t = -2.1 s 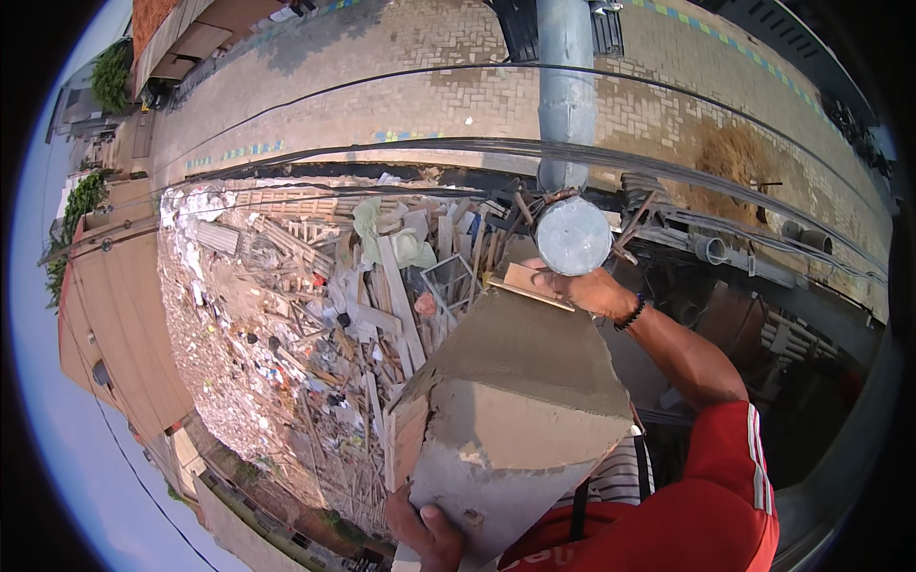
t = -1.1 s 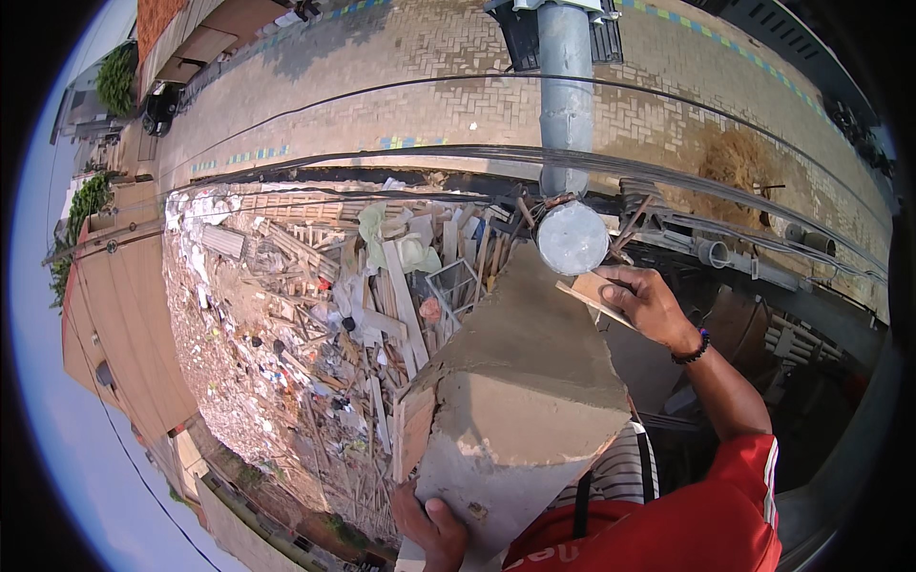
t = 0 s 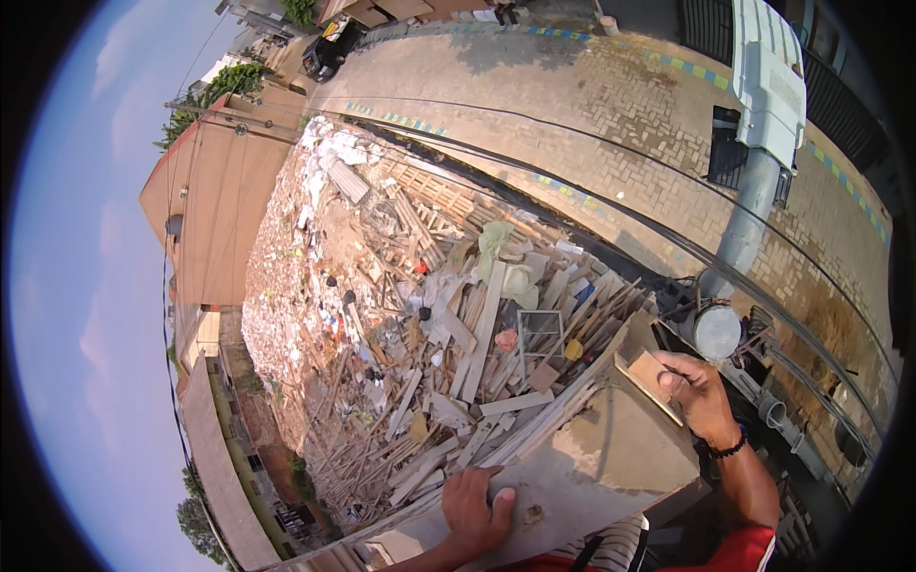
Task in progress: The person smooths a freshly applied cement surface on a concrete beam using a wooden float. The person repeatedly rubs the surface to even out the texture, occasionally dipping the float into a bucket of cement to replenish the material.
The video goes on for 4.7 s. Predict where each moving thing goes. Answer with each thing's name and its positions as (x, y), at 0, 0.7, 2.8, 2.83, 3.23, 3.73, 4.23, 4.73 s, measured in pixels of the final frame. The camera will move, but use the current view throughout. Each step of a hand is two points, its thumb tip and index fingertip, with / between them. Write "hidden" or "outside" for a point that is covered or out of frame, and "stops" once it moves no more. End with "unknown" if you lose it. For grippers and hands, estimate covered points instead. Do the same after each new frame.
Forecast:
wooden float: (650, 383) (696, 392) (701, 391) (695, 394) (668, 374) (674, 421) (728, 405) (668, 396)
left hand: (510, 491)/(498, 472) (484, 497)/(467, 474) (487, 490)/(474, 469) (487, 490)/(473, 469) (474, 491)/(460, 472) (475, 488)/(457, 465) stops
right hand: (663, 377)/(656, 359) (697, 377)/(691, 371) (718, 386)/(703, 367) (709, 389)/(696, 371) (674, 371)/(671, 364) (687, 417)/(675, 399) (734, 408)/(726, 389) (678, 392)/(671, 380)

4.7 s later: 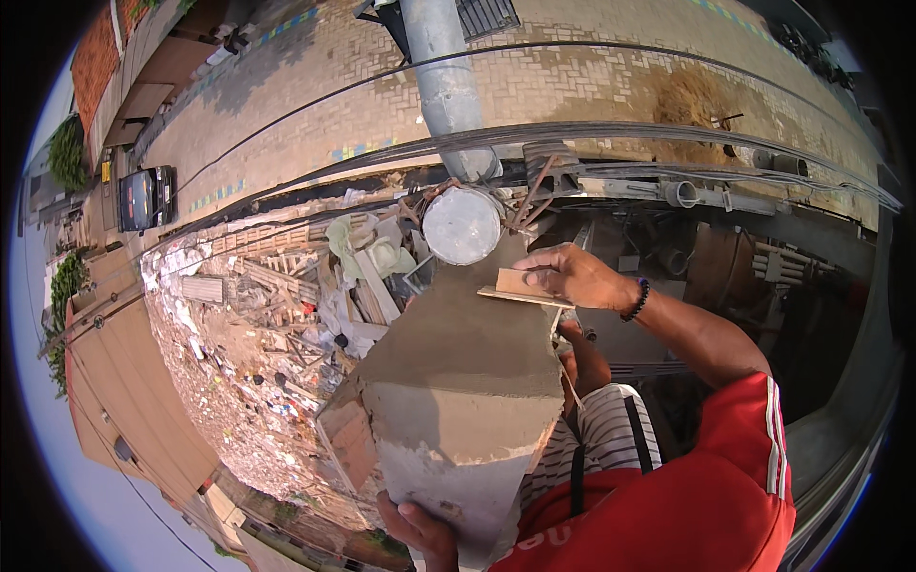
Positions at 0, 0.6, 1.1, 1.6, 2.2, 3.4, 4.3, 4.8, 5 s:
wooden float: (524, 289) (609, 283) (556, 309) (552, 335) (595, 313) (590, 373) (493, 432) (483, 409) (481, 403)
left hand: (403, 507)/(390, 482) (394, 499)/(384, 474) (385, 500)/(377, 475) (384, 497)/(372, 468) (392, 501)/(384, 475) (409, 491)/(406, 477) (423, 467)/(408, 456) (421, 459)/(411, 453) (421, 455)/(411, 450)
right hand: (529, 280)/(517, 271) (632, 288)/(598, 252) (571, 307)/(555, 288) (571, 333)/(555, 305) (619, 307)/(585, 283) (619, 371)/(570, 324) (545, 443)/(494, 432) (542, 419)/(490, 401) (530, 415)/(480, 399)

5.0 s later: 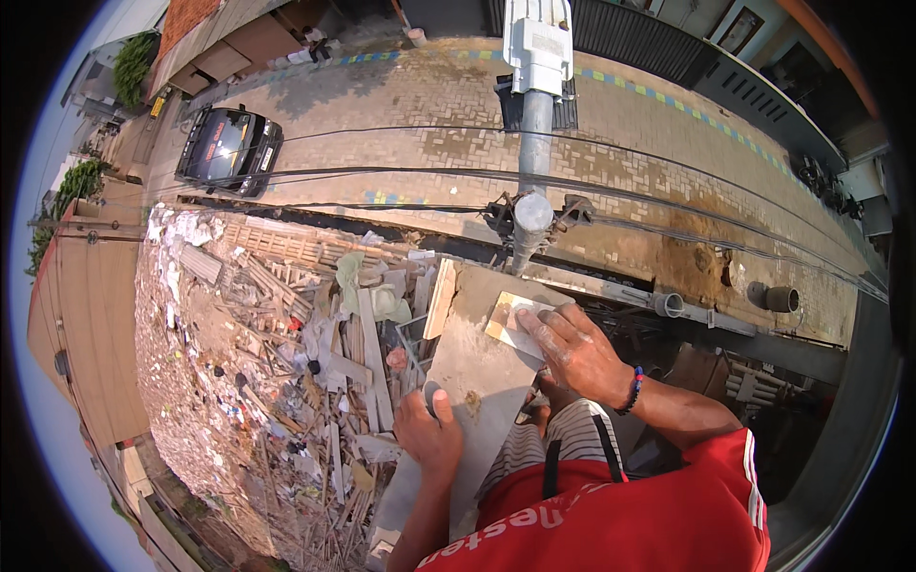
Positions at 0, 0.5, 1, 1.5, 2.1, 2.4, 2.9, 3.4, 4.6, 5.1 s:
wooden float: (520, 323) (543, 263) (617, 296) (527, 361) (519, 298) (504, 356) (493, 292) (541, 256) (542, 273) (521, 293)
right hand: (547, 348)/(526, 310) (544, 264)/(527, 247) (619, 299)/(609, 275) (560, 372)/(534, 342) (549, 328)/(530, 286) (534, 356)/(511, 325) (522, 317)/(496, 281) (545, 254)/(531, 240) (571, 298)/(552, 261) (545, 316)/(523, 289)

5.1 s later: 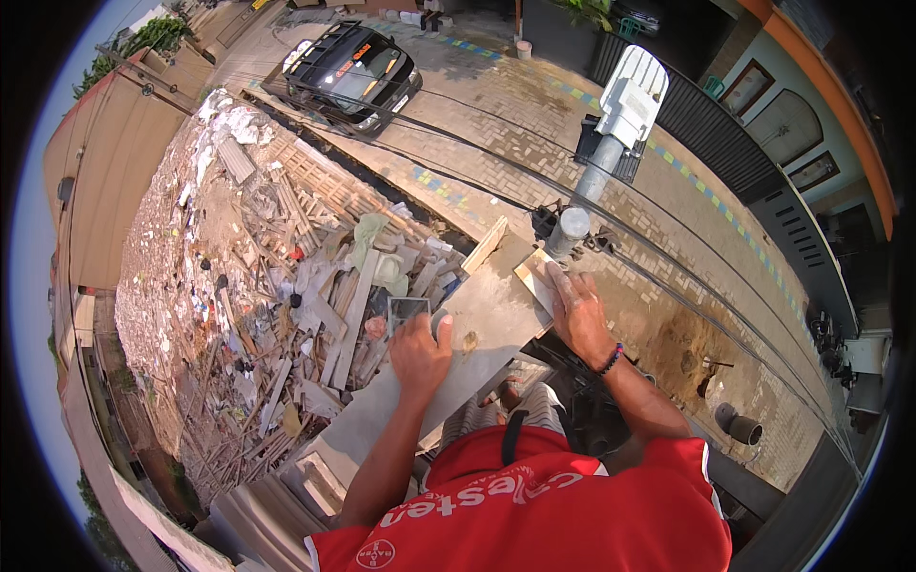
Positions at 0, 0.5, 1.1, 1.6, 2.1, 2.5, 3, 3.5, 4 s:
wooden float: (540, 277) (501, 323) (537, 257) (514, 278) (507, 291) (528, 312) (549, 323) (487, 325) (508, 318)
left hand: (445, 321)/(426, 323) (450, 319)/(432, 324) (453, 317)/(435, 321) (455, 315)/(437, 319) (459, 310)/(440, 315) (463, 306)/(448, 311) (460, 293)/(449, 297) (418, 332)/(414, 337) (422, 334)/(417, 341)
right hand: (550, 304)/(543, 273) (533, 320)/(519, 293) (549, 275)/(543, 246) (534, 286)/(522, 258) (530, 290)/(519, 265) (537, 315)/(534, 283) (553, 329)/(553, 296) (491, 327)/(483, 295) (516, 319)/(507, 288)

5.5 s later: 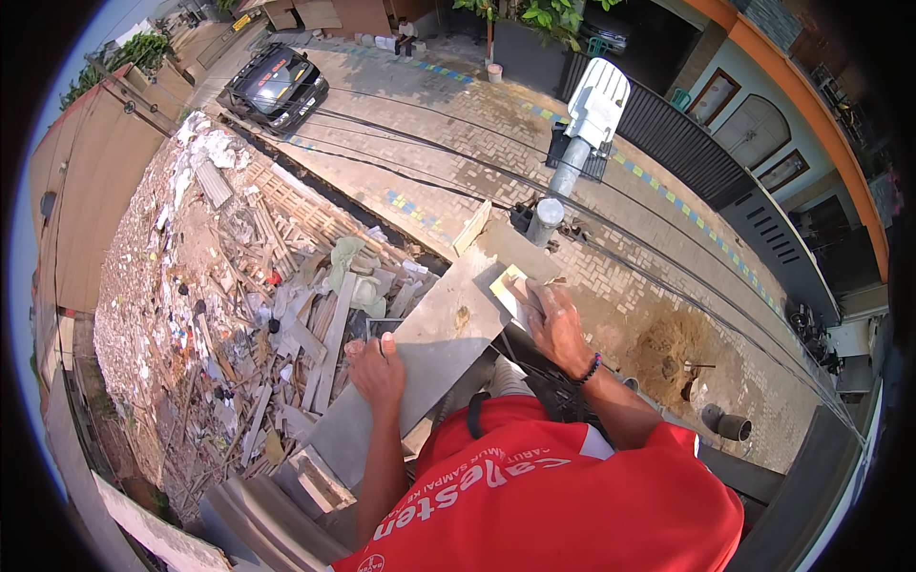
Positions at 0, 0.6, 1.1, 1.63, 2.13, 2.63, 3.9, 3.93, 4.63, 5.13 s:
wooden float: (514, 295) (547, 259) (521, 258) (546, 234) (560, 263) (553, 250) (529, 247) (523, 255) (507, 252) (488, 311)
right hand: (533, 308)/(531, 282) (555, 285)/(559, 254) (533, 281)/(532, 252) (552, 231)/(540, 220) (563, 261)/(554, 253) (566, 263)/(567, 239) (540, 265)/(534, 237) (540, 263)/(534, 235) (520, 258)/(509, 231) (505, 311)/(491, 288)

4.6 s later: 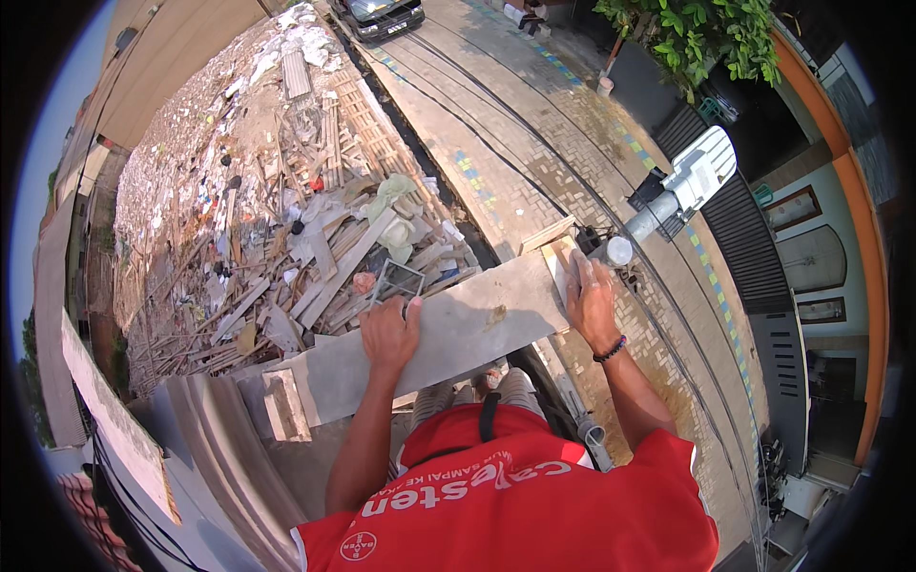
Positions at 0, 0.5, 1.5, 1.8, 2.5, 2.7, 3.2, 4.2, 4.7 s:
wooden float: (564, 269) (524, 318) (421, 272) (360, 268) (235, 304) (226, 316) (230, 287) (252, 284) (246, 270)
left hand: (417, 301)/(403, 309) (427, 301)/(412, 307) (451, 288)/(437, 276) (406, 286)/(399, 292) outside outside outside outside unknown
right hand: (573, 281)/(575, 251) (540, 326)/(536, 298) (426, 275)/(424, 236) (348, 269)/(345, 231) (229, 300)/(218, 275) (219, 315)/(206, 282) (224, 284)/(213, 262) (242, 277)/(235, 256) (237, 267)/(231, 245)

